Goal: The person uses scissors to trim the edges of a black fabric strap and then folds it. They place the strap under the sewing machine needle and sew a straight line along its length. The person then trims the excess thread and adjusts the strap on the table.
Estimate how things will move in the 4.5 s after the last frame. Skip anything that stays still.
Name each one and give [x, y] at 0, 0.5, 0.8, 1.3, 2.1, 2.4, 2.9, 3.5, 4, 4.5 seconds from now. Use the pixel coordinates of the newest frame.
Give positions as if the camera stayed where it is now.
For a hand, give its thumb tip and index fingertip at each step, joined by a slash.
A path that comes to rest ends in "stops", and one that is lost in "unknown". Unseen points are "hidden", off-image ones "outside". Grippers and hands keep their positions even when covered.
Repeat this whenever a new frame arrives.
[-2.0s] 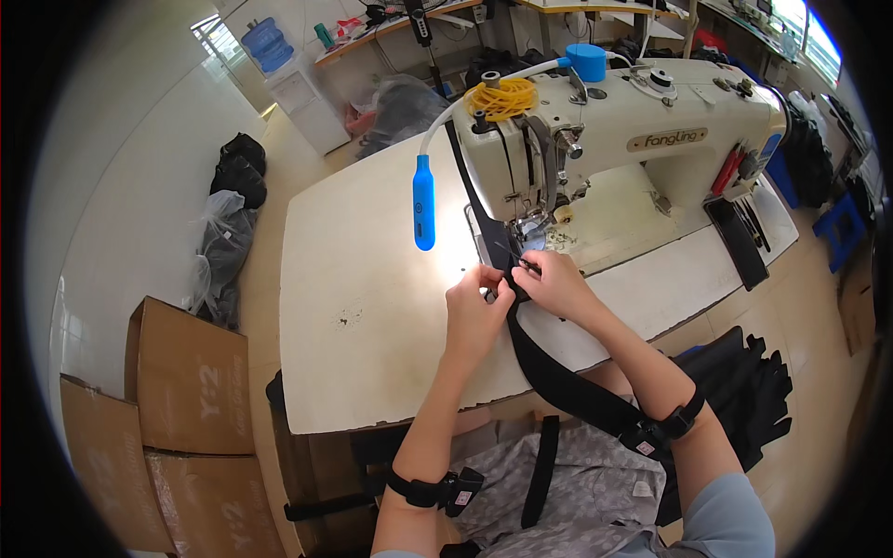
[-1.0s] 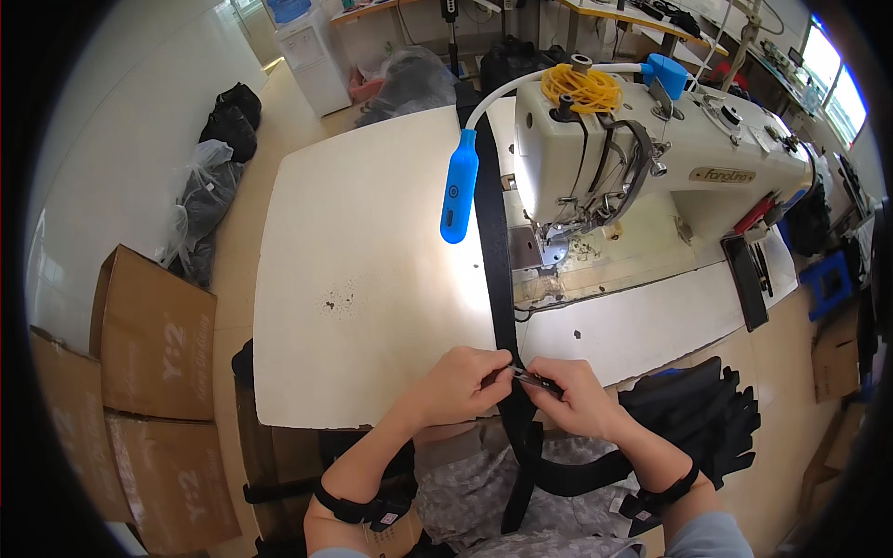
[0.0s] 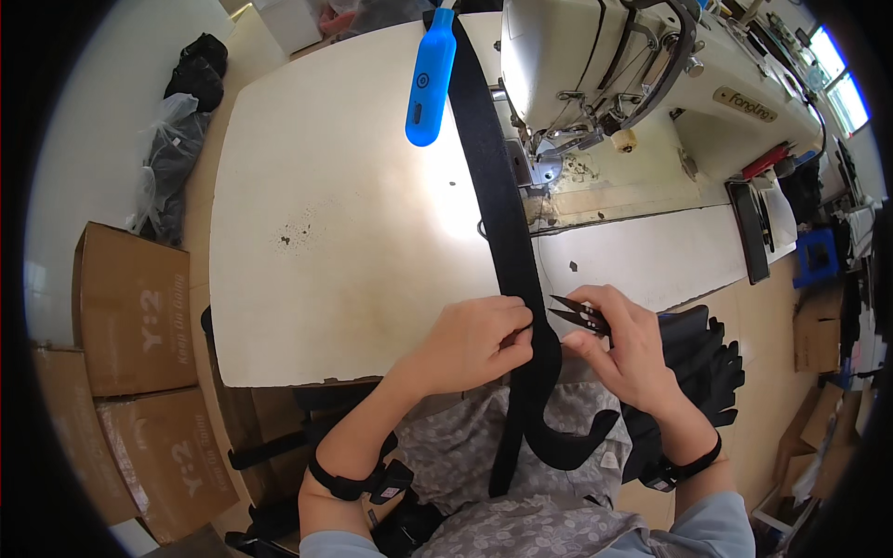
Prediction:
small black thread snips: [583, 317] [584, 323] [584, 324] [582, 325] [550, 330] [568, 328] [566, 322] [568, 321] [572, 324] [546, 346]
left hand: [525, 336]/[509, 335] [529, 335]/[509, 332] [533, 335]/[515, 333] [537, 334]/[517, 332] [517, 330]/[504, 322] [500, 336]/[482, 333] [513, 327]/[491, 330] [511, 325]/[491, 325] [521, 329]/[505, 332] [523, 353]/[504, 345]
right hand: [554, 337]/[574, 307] [576, 336]/[583, 315] [594, 345]/[584, 318] [591, 343]/[583, 324] [539, 341]/[538, 333] [553, 338]/[555, 330] [563, 340]/[577, 319] [574, 344]/[567, 314] [559, 343]/[567, 320] [540, 357]/[542, 340]

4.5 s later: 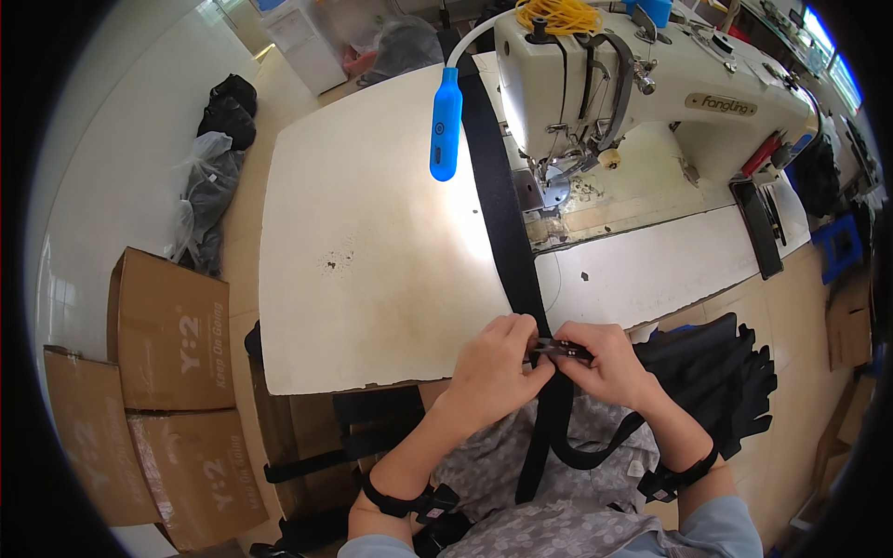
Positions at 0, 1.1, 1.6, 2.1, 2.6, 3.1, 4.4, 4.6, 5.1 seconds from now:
long black fabric strap: [539, 328] [549, 336] [553, 339] [559, 341] [561, 341] [558, 343] [545, 331] [545, 330] [540, 346]
small black thread snips: [564, 350] [575, 361] [589, 354] [594, 357] [595, 353] [614, 337] [572, 350] [570, 361] [580, 360]
left hand: [542, 358]/[525, 351] [539, 363]/[533, 348] [543, 360]/[535, 351] [554, 358]/[542, 353] [553, 356]/[543, 352] [548, 359]/[536, 356] [542, 351]/[530, 343] [540, 353]/[528, 344] [525, 360]/[517, 357]
right hand: [558, 360]/[560, 345] [555, 372]/[561, 362] [584, 370]/[586, 339] [584, 369]/[585, 344] [598, 369]/[589, 348] [583, 355]/[594, 332] [552, 359]/[563, 350] [556, 367]/[568, 358] [564, 363]/[571, 351]

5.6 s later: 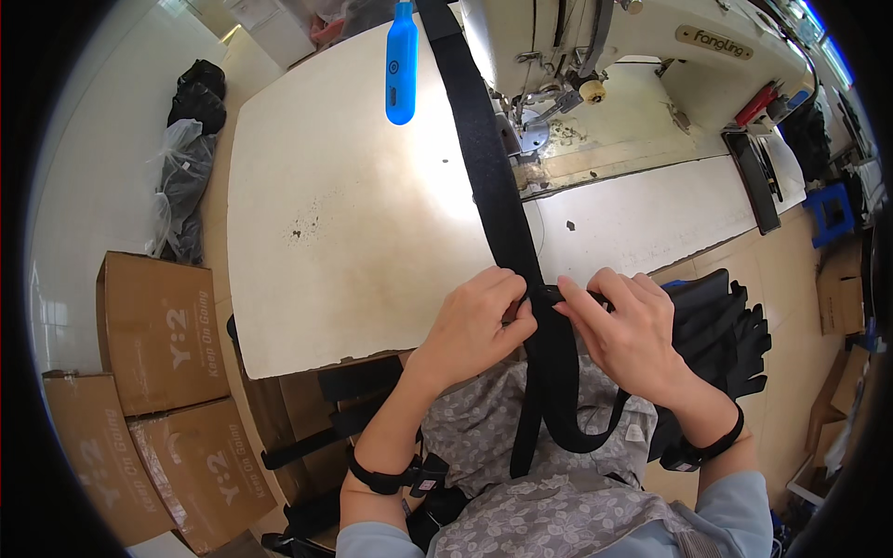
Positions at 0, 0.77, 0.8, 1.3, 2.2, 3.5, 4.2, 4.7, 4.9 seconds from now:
long black fabric strap: [536, 287] [539, 289] [538, 290] [546, 291] [535, 308] [533, 292] [524, 290] [526, 304] [531, 308]
small black thread snips: [579, 296] [583, 296] [583, 297] [587, 293] [585, 316] [578, 302] [556, 307] [569, 318] [570, 324]
left hand: [527, 309]/[508, 309] [527, 308]/[512, 305] [528, 308]/[513, 305] [535, 306]/[523, 306] [510, 325]/[496, 324] [521, 320]/[504, 318] [512, 320]/[499, 312] [510, 324]/[496, 321] [515, 326]/[499, 325]
right hand: [568, 310]/[566, 283] [585, 313]/[566, 284] [584, 313]/[566, 285] [573, 304]/[573, 281] [574, 326]/[578, 312] [589, 319]/[572, 294] [544, 321]/[555, 302] [559, 333]/[562, 315] [565, 334]/[566, 316]

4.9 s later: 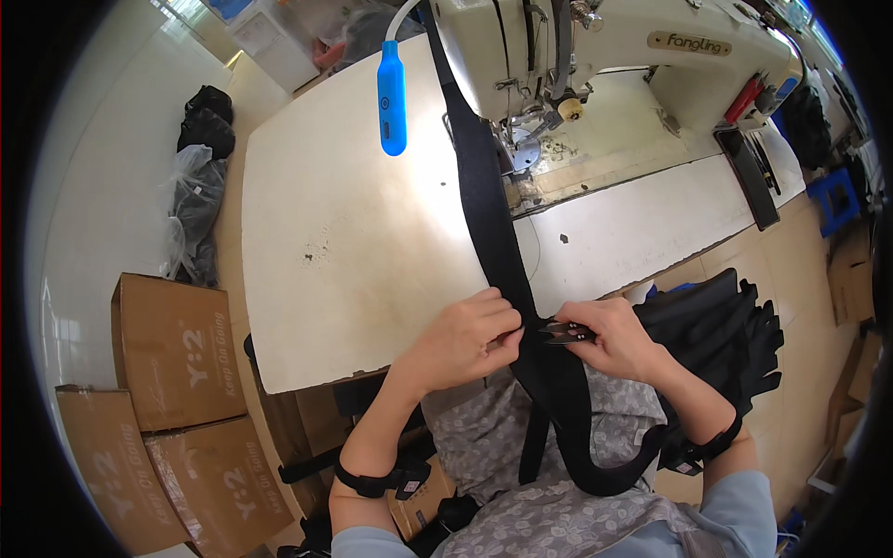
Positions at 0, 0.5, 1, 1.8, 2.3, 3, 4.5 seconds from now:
long black fabric strap: [529, 318] [531, 304] [537, 307] [539, 308] [534, 300] [531, 291] [540, 289]
small black thread snips: [568, 332] [576, 311] [573, 316] [575, 313] [573, 309] [561, 313] [582, 295]
left hand: [514, 336]/[498, 335] [518, 332]/[502, 329] [527, 329]/[508, 329] [528, 331]/[512, 330] [528, 329]/[513, 325] [528, 324]/[514, 314] [534, 309]/[519, 309]
right hand: [564, 342]/[564, 324] [577, 330]/[568, 310] [585, 330]/[567, 309] [580, 330]/[570, 312] [553, 323]/[562, 300] [552, 326]/[556, 312] [574, 306]/[574, 292]

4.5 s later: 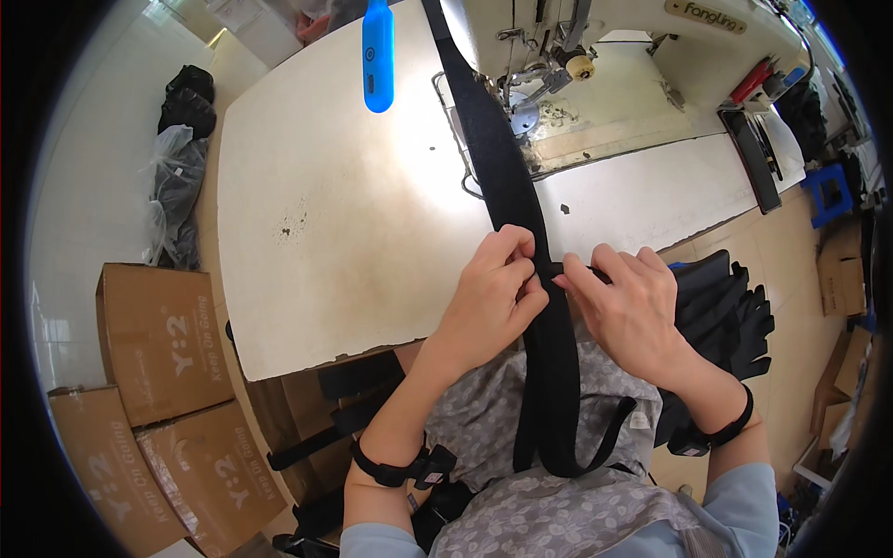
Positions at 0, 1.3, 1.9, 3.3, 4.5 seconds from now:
long black fabric strap: [540, 265] [534, 249] [535, 272] [538, 266] [523, 237]
small black thread snips: [586, 272] [560, 271] [574, 283] [580, 274] [552, 257]
left hand: [533, 286]/[516, 286] [530, 294]/[522, 292] [517, 305]/[496, 300] [527, 282]/[512, 284] [525, 262]/[511, 262]
right hand: [577, 284]/[577, 269] [549, 283]/[558, 270] [571, 283]/[577, 272] [586, 293]/[563, 260] [543, 269]/[550, 260]

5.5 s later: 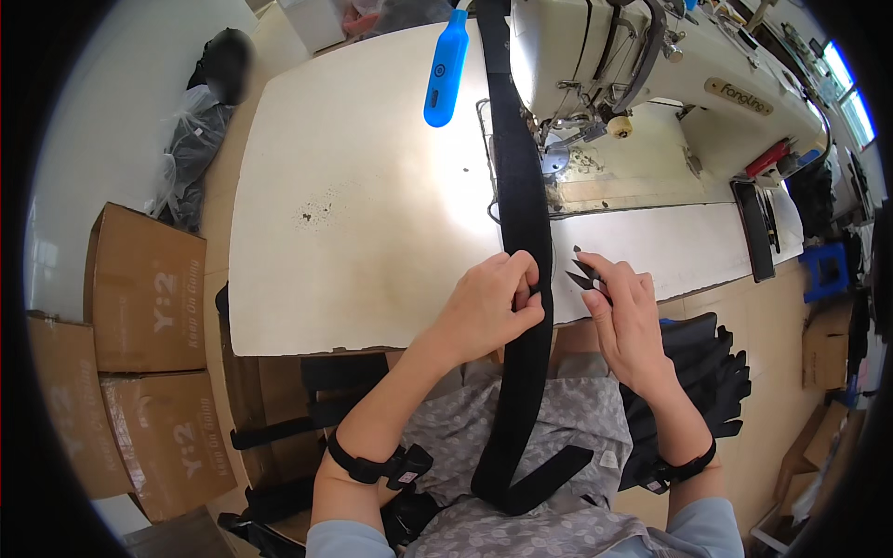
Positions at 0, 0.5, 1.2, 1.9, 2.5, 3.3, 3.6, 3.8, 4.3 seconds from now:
long black fabric strap: [543, 276] [544, 286] [545, 288] [545, 283] [547, 284] [544, 273] [541, 281] [535, 302] [548, 287]
small black thread snips: [590, 278] [584, 309] [583, 309] [582, 304] [583, 304] [566, 294] [566, 301] [588, 301] [569, 316]
left hand: [534, 300]/[523, 289] [533, 301]/[529, 285] [535, 301]/[529, 286] [536, 300]/[529, 287] [536, 298]/[530, 286] [538, 300]/[526, 288] [536, 307]/[521, 305] [512, 327]/[499, 324] [538, 295]/[522, 288]
right hand: [575, 300]/[584, 262] [571, 324]/[569, 291] [584, 331]/[568, 289] [588, 328]/[567, 287] [587, 326]/[571, 290] [554, 307]/[563, 301] [553, 314]/[564, 305] [564, 324]/[574, 313] [552, 325]/[563, 309]

